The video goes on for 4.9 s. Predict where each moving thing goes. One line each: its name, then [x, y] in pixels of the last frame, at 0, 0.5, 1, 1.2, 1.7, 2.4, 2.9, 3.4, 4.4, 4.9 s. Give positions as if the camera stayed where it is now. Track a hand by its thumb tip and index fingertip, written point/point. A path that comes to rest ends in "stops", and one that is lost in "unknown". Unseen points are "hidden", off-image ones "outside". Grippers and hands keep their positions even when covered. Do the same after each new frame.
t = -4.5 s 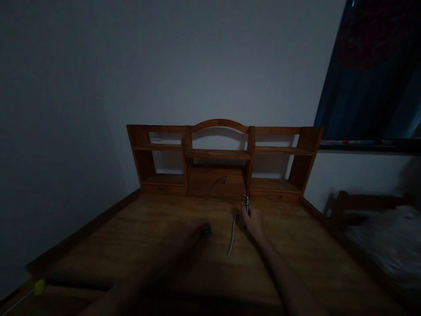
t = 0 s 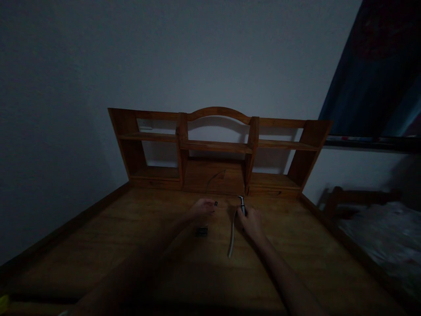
gray and black razor handle: [243, 210] [237, 212] [231, 215] stops
left hand: [219, 210]/[217, 207] [212, 203]/[214, 204] [216, 209]/[219, 209] [216, 209]/[219, 211] [214, 208]/[218, 208] [213, 207]/[219, 208] [218, 215]/[219, 206] [217, 213]/[219, 209] [217, 212]/[219, 209] [218, 215]/[220, 211]

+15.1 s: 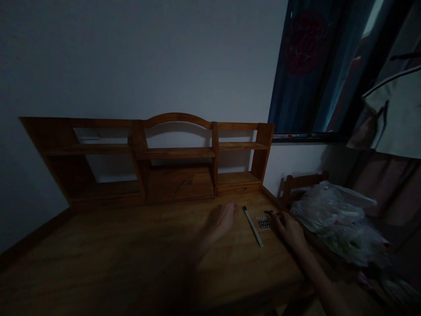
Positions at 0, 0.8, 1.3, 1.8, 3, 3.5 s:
gray and black razor handle: [279, 224] [267, 222] stops
small razor blade cartridge: [268, 212] [257, 210] stops
left hand: [237, 211]/[237, 212] [164, 219]/[165, 224] [163, 220]/[167, 220] unknown
right hand: [276, 217]/[277, 217] [187, 224]/[185, 225] [183, 230]/[176, 219] [182, 231]/[177, 223] stops

